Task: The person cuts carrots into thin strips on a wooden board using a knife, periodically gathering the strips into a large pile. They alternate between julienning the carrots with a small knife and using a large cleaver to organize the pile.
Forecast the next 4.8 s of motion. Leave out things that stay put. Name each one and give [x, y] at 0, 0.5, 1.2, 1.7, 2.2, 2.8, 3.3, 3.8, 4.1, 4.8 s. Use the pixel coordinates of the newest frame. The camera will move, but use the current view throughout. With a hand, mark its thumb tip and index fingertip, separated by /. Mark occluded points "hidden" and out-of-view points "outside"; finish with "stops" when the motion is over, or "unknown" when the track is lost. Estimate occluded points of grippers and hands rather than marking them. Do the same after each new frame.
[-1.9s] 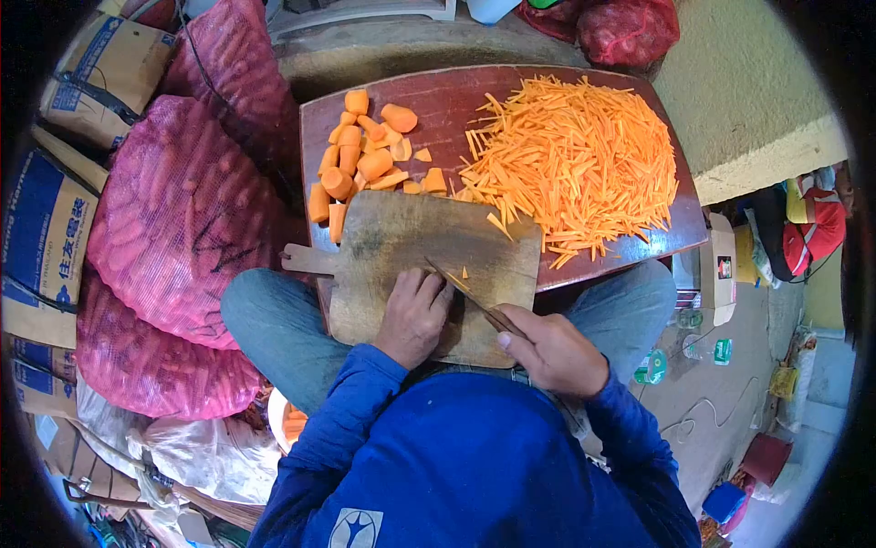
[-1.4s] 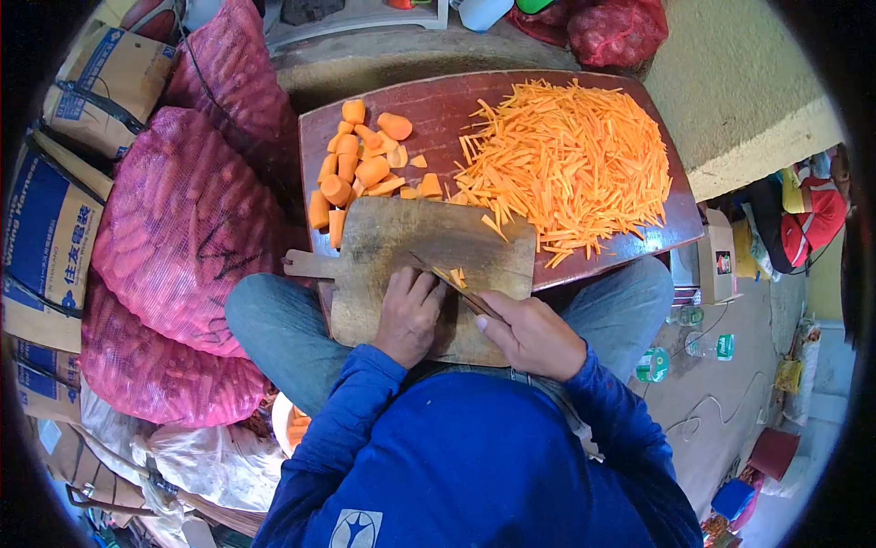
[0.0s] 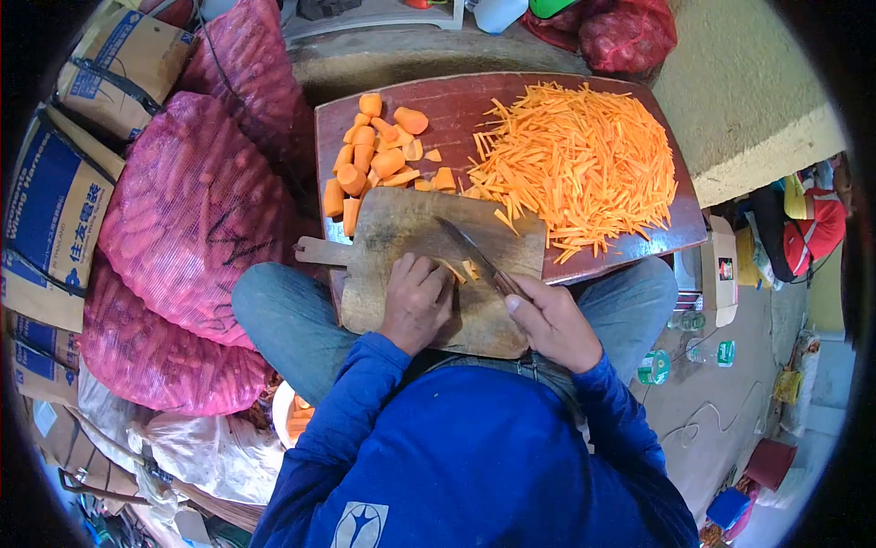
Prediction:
cleaver with wooden handle: [480, 260] [513, 235] [574, 178] [566, 192] [582, 184] [589, 181] [573, 190] [557, 196] [550, 205] [491, 272]
wedge-shaped carrot slice: [443, 179] [443, 179] [443, 179] [443, 179] [443, 179] [446, 178] [447, 178] [452, 175] [457, 258] [451, 250]
left hand: [445, 287]/[447, 277] [444, 281]/[442, 279] [445, 279]/[446, 275] [518, 215]/[499, 181] [542, 154]/[547, 143] [509, 152]/[517, 140] [440, 185]/[447, 174] [456, 188]/[450, 162] [454, 265]/[454, 246] [440, 283]/[455, 254]
right hand: [506, 301]/[499, 284] [539, 264]/[528, 252] [607, 192]/[583, 190] [611, 213]/[576, 204] [621, 206]/[590, 195] [622, 206]/[595, 192] [603, 210]/[578, 197] [588, 215]/[564, 206] [586, 228]/[561, 220] [517, 309]/[509, 270]

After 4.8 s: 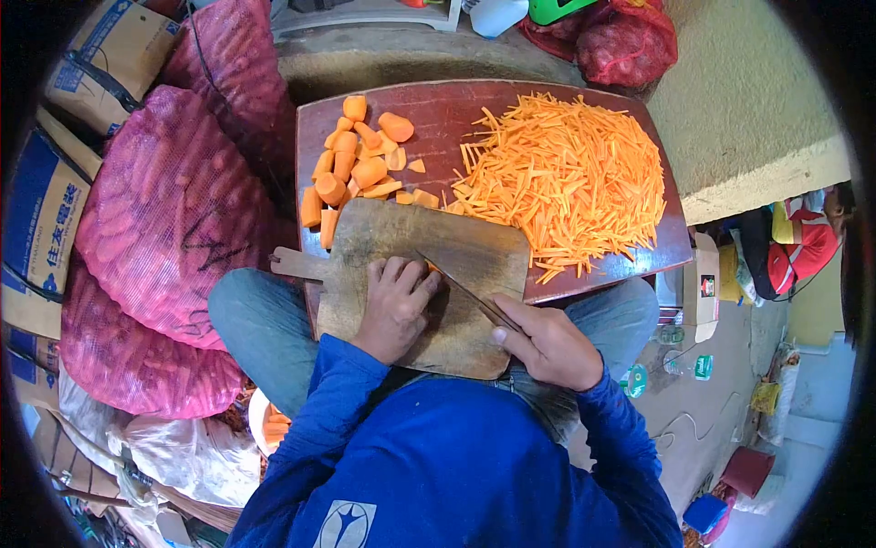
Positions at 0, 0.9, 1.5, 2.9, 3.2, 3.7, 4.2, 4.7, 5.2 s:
cleaver with wooden handle: [472, 297] [460, 290] [436, 276] [435, 286] [456, 273] [534, 232] [508, 259] [515, 270] [510, 267]
thick carrot slab: [396, 159] [396, 159] [396, 159] [396, 159] [396, 159] [396, 159] [396, 159] [396, 151] [445, 265]
left hand: [419, 302]/[436, 274] [420, 303]/[432, 277] [423, 300]/[429, 275] [423, 298]/[424, 282] [412, 287]/[412, 282] [409, 280]/[408, 279] [398, 166]/[395, 148] [392, 151]/[395, 109] [447, 295]/[456, 278]
right hand: [497, 337]/[490, 296] [481, 328]/[479, 301] [455, 317]/[456, 286] [458, 326]/[458, 303] [477, 318]/[473, 294] [550, 263]/[544, 248] [523, 301]/[523, 279] [520, 307]/[524, 280] [517, 307]/[520, 278]

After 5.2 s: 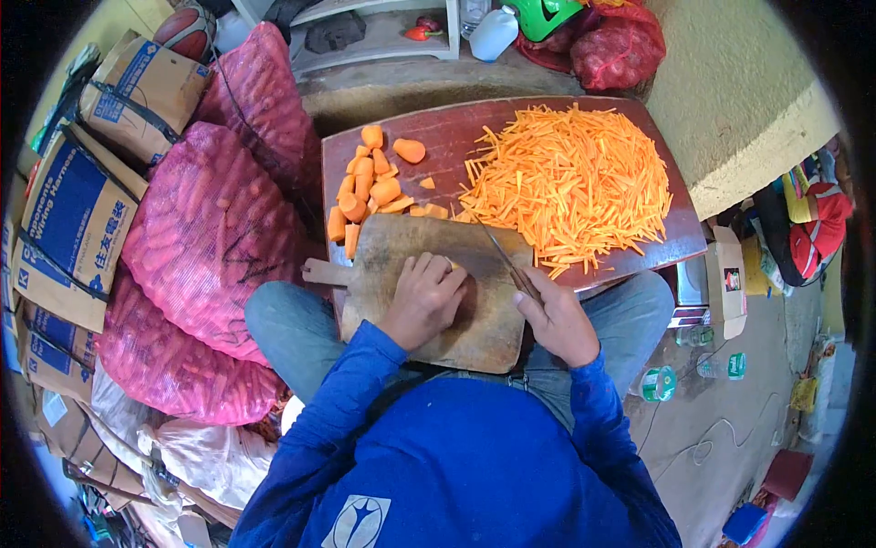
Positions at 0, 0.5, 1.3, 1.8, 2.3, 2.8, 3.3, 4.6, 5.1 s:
cleaver with wooden handle: [508, 262] [477, 291] [474, 282] [477, 307] [481, 293] [468, 304] [464, 298] [455, 294] [449, 286]
thick carrot slab: [453, 267] [448, 271] [439, 285] [456, 284] stops
left hand: [456, 293]/[461, 276] [448, 292]/[443, 273] [441, 296]/[431, 277] [460, 308]/[458, 291] [451, 293]/[449, 270] [444, 318]/[452, 290] [447, 313]/[454, 292] stops
right hand: [516, 297]/[519, 272] [491, 327]/[492, 310] [494, 328]/[492, 303] [494, 354]/[495, 324] [495, 333]/[494, 311] [488, 354]/[491, 320] [485, 348]/[487, 318] [472, 338]/[476, 308] [466, 328]/[467, 299]

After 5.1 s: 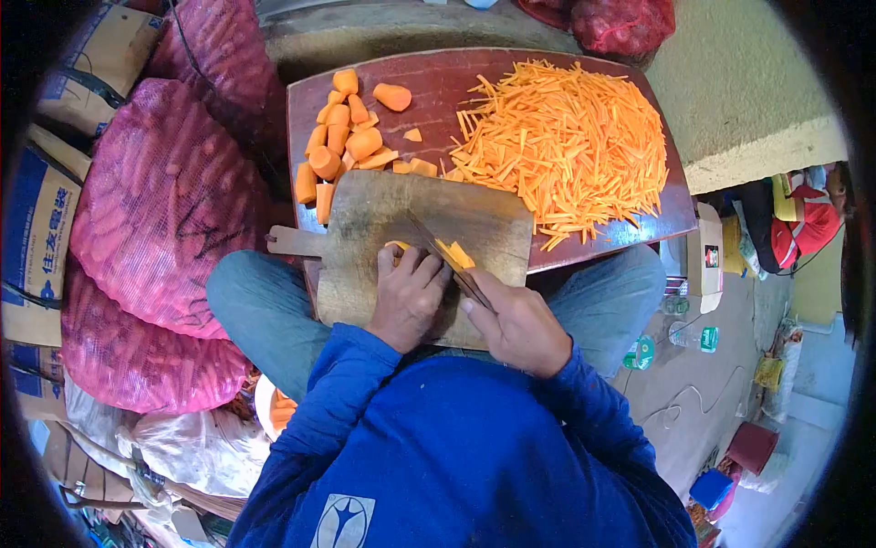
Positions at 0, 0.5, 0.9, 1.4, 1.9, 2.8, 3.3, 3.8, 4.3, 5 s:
cleaver with wooden handle: [448, 259] [453, 266] [455, 271] [445, 261] [443, 257] [459, 235] [463, 252] [464, 282] [475, 264] [444, 290]
flat carrot slice: [397, 247] [397, 247] [397, 247] [397, 247] [397, 247] [397, 247] [397, 251] [398, 256] [435, 277] [441, 281]
left hand: [442, 287]/[446, 263] [440, 286]/[444, 263] [441, 288]/[442, 265] [442, 294]/[442, 270] [442, 294]/[442, 268] [425, 280]/[424, 263] [449, 278]/[447, 260] [393, 266]/[390, 241] [421, 288]/[432, 263] [412, 303]/[423, 275]
right hand: [468, 309]/[467, 274] [479, 320]/[480, 292] [480, 322]/[481, 296] [465, 312]/[465, 286] [467, 308]/[466, 282] [484, 290]/[478, 257] [486, 306]/[481, 279] [501, 322]/[493, 301] [500, 308]/[498, 283] [470, 339]/[469, 304]

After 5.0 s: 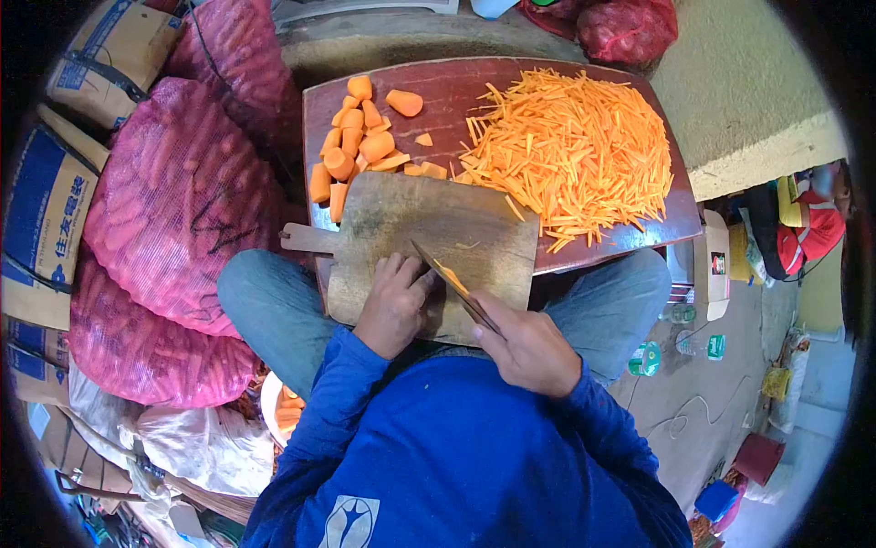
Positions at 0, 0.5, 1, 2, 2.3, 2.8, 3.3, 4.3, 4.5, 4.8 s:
cleaver with wooden handle: [452, 285] [441, 282] [436, 283] [436, 287] [517, 219] [565, 149] [588, 180] [596, 144] [588, 151] [556, 168]
left hand: [421, 300]/[432, 272] [419, 298]/[433, 272] [414, 302]/[422, 274] [393, 264]/[391, 256] [418, 272]/[414, 265] [474, 223]/[473, 214] [564, 151]/[562, 109] [545, 181]/[538, 164] [550, 188]/[546, 171] [533, 133]/[532, 116]
right hand: [476, 333]/[476, 299] [463, 330]/[463, 299] [459, 330]/[458, 297] [471, 326]/[464, 303] [546, 247]/[540, 235] [580, 197]/[586, 164] [584, 211]/[583, 182] [605, 192]/[613, 169] [604, 194]/[598, 176] [574, 217]/[583, 189]

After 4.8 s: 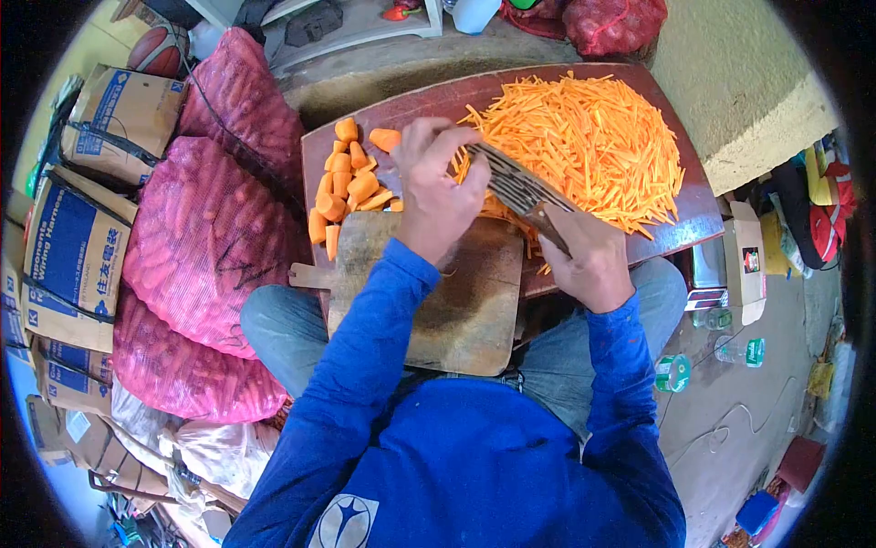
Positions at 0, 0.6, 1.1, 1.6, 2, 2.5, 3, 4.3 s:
cleaver with wooden handle: [520, 189] [493, 209] [483, 217] [436, 271] [432, 304] [421, 329] [405, 302] [396, 316]
peeled carrot chunk: [363, 186] [366, 183] [369, 180] [391, 291] [394, 301] stops
left hand: [484, 157]/[476, 141] [422, 152]/[410, 139] [378, 192]/[365, 171] [397, 304]/[381, 271] [404, 315]/[385, 290] [401, 316]/[391, 300] [396, 328]/[391, 294] [388, 332]/[384, 300]
right hand: [548, 238]/[552, 207] [532, 257]/[528, 227] [518, 262]/[519, 232] [479, 313]/[473, 282] [458, 347]/[457, 313] [450, 382]/[446, 330] [431, 349]/[426, 314] [424, 364]/[420, 328]

